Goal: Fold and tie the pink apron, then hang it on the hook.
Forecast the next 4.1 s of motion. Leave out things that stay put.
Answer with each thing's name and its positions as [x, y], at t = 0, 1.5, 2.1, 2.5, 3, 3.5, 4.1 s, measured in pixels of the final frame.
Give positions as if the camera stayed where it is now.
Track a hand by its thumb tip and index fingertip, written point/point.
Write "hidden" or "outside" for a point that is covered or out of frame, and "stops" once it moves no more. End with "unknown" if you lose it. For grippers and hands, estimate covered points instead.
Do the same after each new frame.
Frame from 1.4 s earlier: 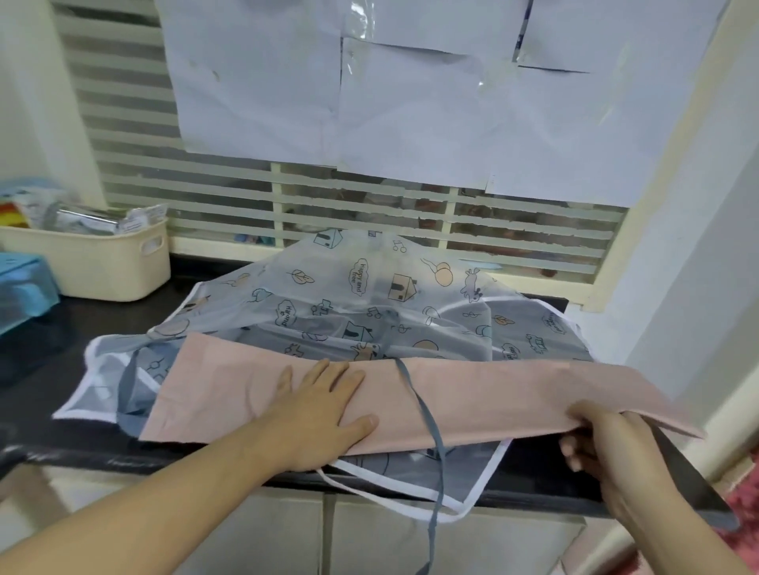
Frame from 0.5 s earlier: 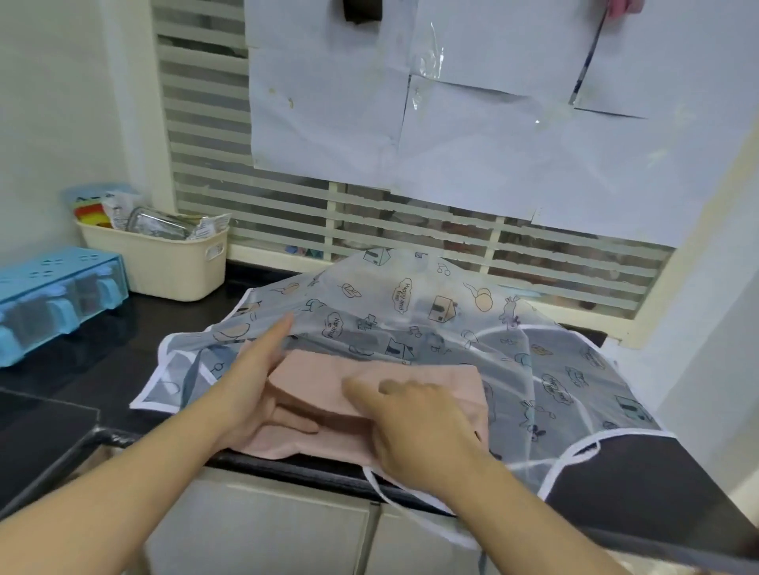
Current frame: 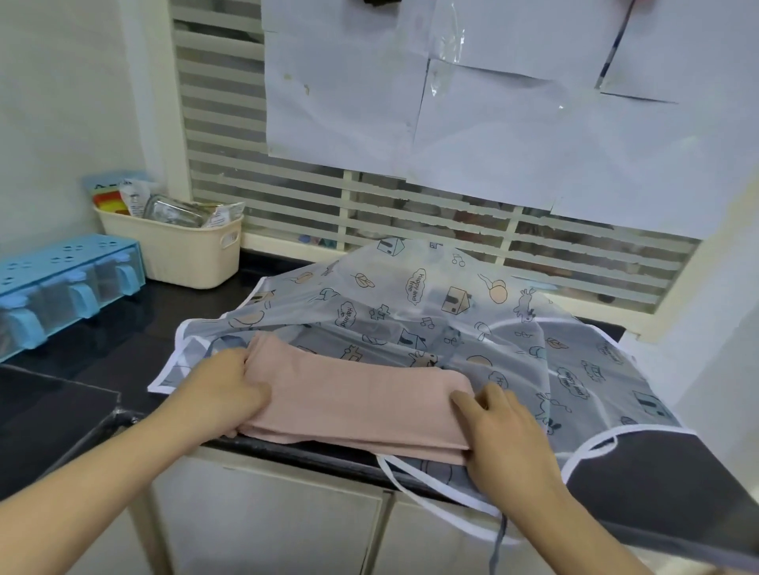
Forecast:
pink apron with blue straps: [359, 403] [449, 413] [450, 418] [422, 413] [381, 405] [388, 402] [381, 403]
left hand: [255, 387]/[259, 385] [433, 425]/[420, 373] [484, 467]/[453, 393] [428, 415]/[431, 385] [353, 377]/[354, 360] [356, 374]/[365, 342] [390, 392]/[387, 356]
right hand: [489, 462]/[468, 414] [572, 406]/[576, 407] [528, 435]/[533, 451] [470, 415]/[467, 402] [431, 453]/[405, 404] [404, 497]/[416, 490] [397, 385]/[385, 363]

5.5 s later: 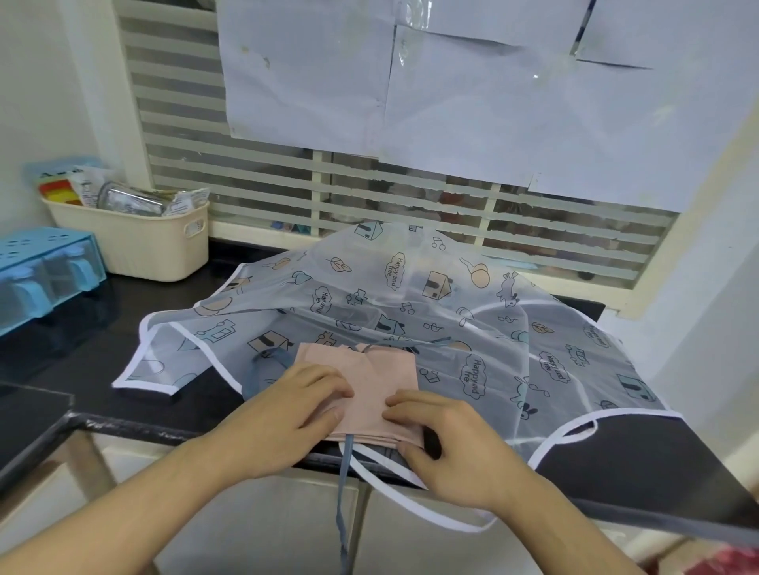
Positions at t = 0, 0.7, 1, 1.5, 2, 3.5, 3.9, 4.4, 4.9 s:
pink apron with blue straps: [356, 394] [357, 392] [360, 386] [360, 377] [370, 376] [406, 371] [388, 405] [391, 450] [413, 490]
left hand: [344, 411]/[359, 396] [319, 442]/[338, 409] [315, 394]/[325, 393] [313, 344]/[304, 355] [355, 371]/[351, 355] [381, 370]/[393, 369] [388, 403]/[389, 388] [425, 446]/[416, 418] [430, 501]/[426, 480]
right hand: [404, 445]/[384, 417] [428, 429]/[408, 413] [418, 399]/[419, 405] [407, 363]/[417, 377] [401, 363]/[403, 351] [435, 405]/[434, 426] [422, 421]/[424, 438] [425, 436]/[422, 407] [441, 366]/[440, 388]

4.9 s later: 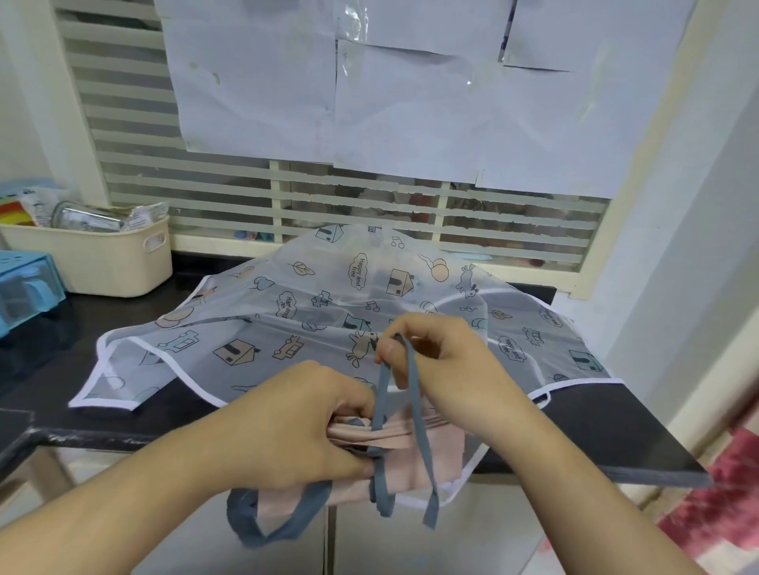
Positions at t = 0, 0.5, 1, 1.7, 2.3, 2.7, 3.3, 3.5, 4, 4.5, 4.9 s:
pink apron with blue straps: [362, 456] [352, 441] [325, 400] [356, 498] [342, 401] [345, 373] [342, 373] [341, 369] [336, 373] [366, 420] [359, 391]
left hand: [377, 464]/[374, 446] [362, 440]/[358, 426] [350, 391]/[336, 382] [345, 488]/[367, 484] [368, 386]/[368, 371] [339, 368]/[354, 356] [355, 354]/[356, 343] [347, 350]/[351, 341] [338, 360]/[342, 351] [385, 417]/[384, 408] [360, 386]/[374, 372]
right hand: [385, 345]/[383, 364] [431, 300]/[417, 314] [446, 364]/[437, 383] [382, 384]/[384, 387] [384, 373]/[360, 367] [346, 376]/[365, 362] [381, 360]/[384, 371] [386, 368]/[387, 379] [387, 368]/[388, 386] [328, 346]/[342, 348] [381, 364]/[378, 371]

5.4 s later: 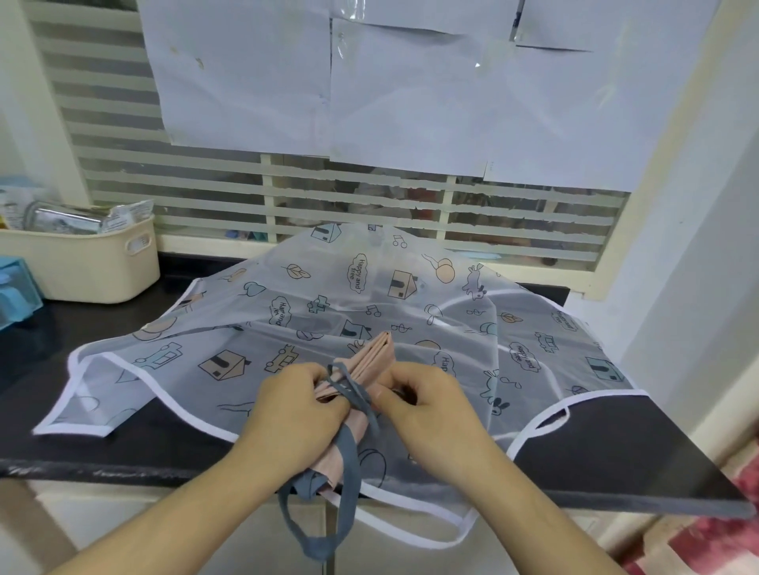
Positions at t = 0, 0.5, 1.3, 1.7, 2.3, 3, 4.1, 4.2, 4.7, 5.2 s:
pink apron with blue straps: [347, 413] [346, 423] [351, 424] [357, 435] stops
left hand: [347, 395]/[344, 402] [347, 385]/[354, 384] [357, 374]/[363, 381] [371, 381]/[380, 390] [366, 378]/[386, 400] [360, 380]/[375, 382] [352, 394]/[349, 378] [354, 397]/[356, 385] [354, 401]/[368, 397] [360, 395]/[358, 412]
right hand: [374, 390]/[386, 413] [373, 375]/[369, 392] [386, 373]/[383, 385] [381, 383]/[374, 395] [405, 359]/[376, 375] [367, 401]/[366, 394] [372, 396]/[365, 401] [373, 396]/[370, 405] [379, 391]/[381, 408] [378, 389]/[381, 396]

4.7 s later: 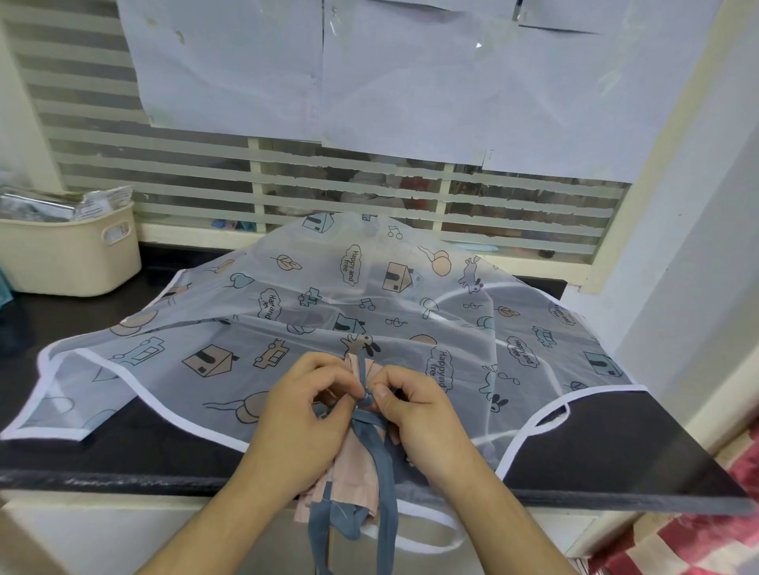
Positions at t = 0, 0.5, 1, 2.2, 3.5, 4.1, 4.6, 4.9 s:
pink apron with blue straps: [349, 445] [349, 439] [348, 413] [365, 421] [365, 436] [357, 440] stops
left hand: [349, 401]/[364, 397] [356, 394]/[354, 413] [308, 357]/[309, 386] [321, 378]/[316, 365] [358, 364]/[375, 353] [363, 360]/[365, 364] [369, 384]/[376, 370] [373, 382]/[377, 373]
right hand: [375, 390]/[377, 408] [374, 388]/[378, 396] [396, 363]/[402, 388] [410, 351]/[407, 366] [389, 365]/[389, 377] [375, 386]/[359, 367] [377, 384]/[376, 399] [372, 390]/[371, 401]

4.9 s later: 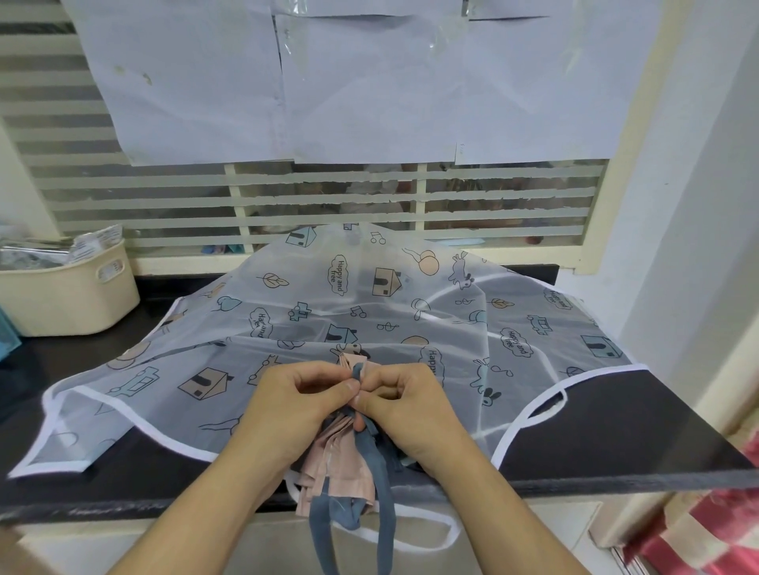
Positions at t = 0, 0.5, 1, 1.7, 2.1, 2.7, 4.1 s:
left hand: [353, 388]/[357, 379] [355, 394]/[368, 392] [340, 377]/[348, 380] [358, 394]/[383, 395] [364, 389]/[371, 406] [355, 387]/[359, 402] [342, 396]/[351, 380]
right hand: [354, 396]/[354, 407] [393, 388]/[380, 373] [385, 403]/[396, 417] [366, 386]/[359, 387] [363, 370]/[361, 372] [385, 390]/[367, 387] [370, 397]/[345, 398]

